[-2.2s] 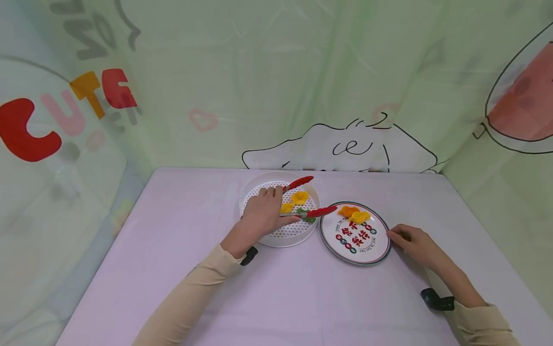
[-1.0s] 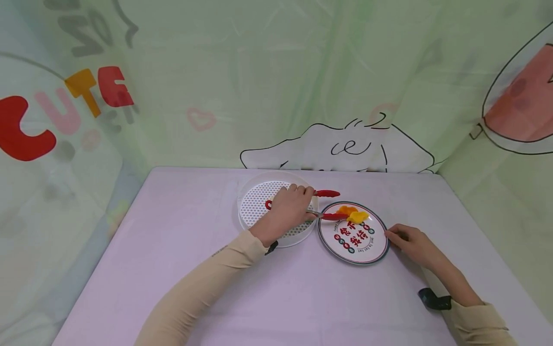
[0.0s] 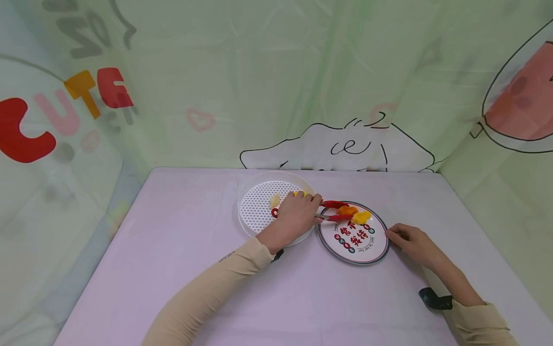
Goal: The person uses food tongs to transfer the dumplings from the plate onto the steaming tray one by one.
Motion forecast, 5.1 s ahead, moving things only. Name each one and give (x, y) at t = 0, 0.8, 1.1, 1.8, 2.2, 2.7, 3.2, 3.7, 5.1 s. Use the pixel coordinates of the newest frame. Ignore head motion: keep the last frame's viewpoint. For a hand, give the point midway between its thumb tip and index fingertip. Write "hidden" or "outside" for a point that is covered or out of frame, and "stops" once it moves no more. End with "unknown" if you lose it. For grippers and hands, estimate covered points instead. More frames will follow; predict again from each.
red-tipped metal tongs: (322, 216) (317, 212) (312, 207) (290, 199) (277, 196) (261, 195) (255, 192) (251, 193) (281, 206)
orange dumpling: (347, 210) (346, 205) (341, 198) (319, 187) (305, 183) (286, 183) (279, 181) (273, 182) (271, 186)
left hand: (330, 212) (327, 207) (321, 202) (299, 194) (287, 192) (270, 193) (264, 191) (259, 191) (289, 198)

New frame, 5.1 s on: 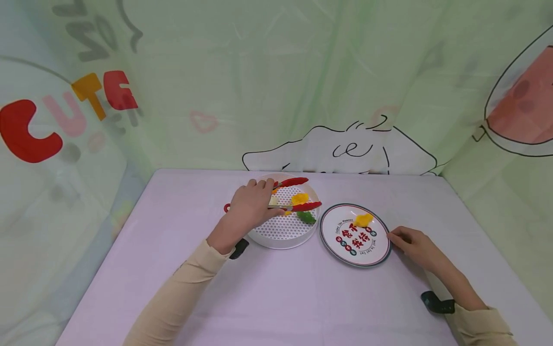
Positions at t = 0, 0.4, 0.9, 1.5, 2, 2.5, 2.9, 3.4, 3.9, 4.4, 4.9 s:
red-tipped metal tongs: (283, 208) (304, 219) (329, 228) (337, 233) (335, 228) (335, 227) (335, 225) (319, 218) (288, 205) (263, 203) (262, 204)
yellow dumpling: (364, 220) (364, 220) (364, 220) (364, 220) (364, 219) (363, 218) (365, 215) (352, 205) (319, 190) (289, 189) (286, 192)
left hand: (291, 200) (313, 209) (335, 216) (345, 224) (344, 222) (343, 222) (343, 220) (328, 212) (296, 203) (272, 200) (270, 201)

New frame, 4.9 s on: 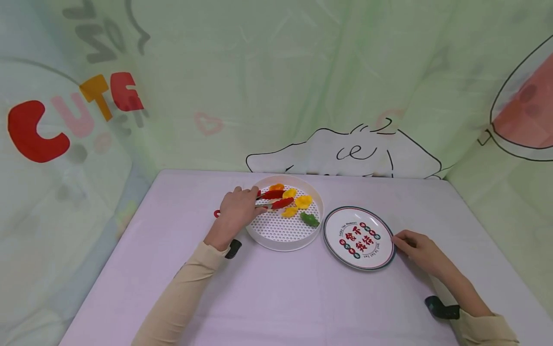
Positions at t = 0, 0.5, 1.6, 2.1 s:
red-tipped metal tongs: (265, 206) (264, 210) (320, 251) (327, 268)
left hand: (274, 203) (272, 205) (323, 239) (332, 257)

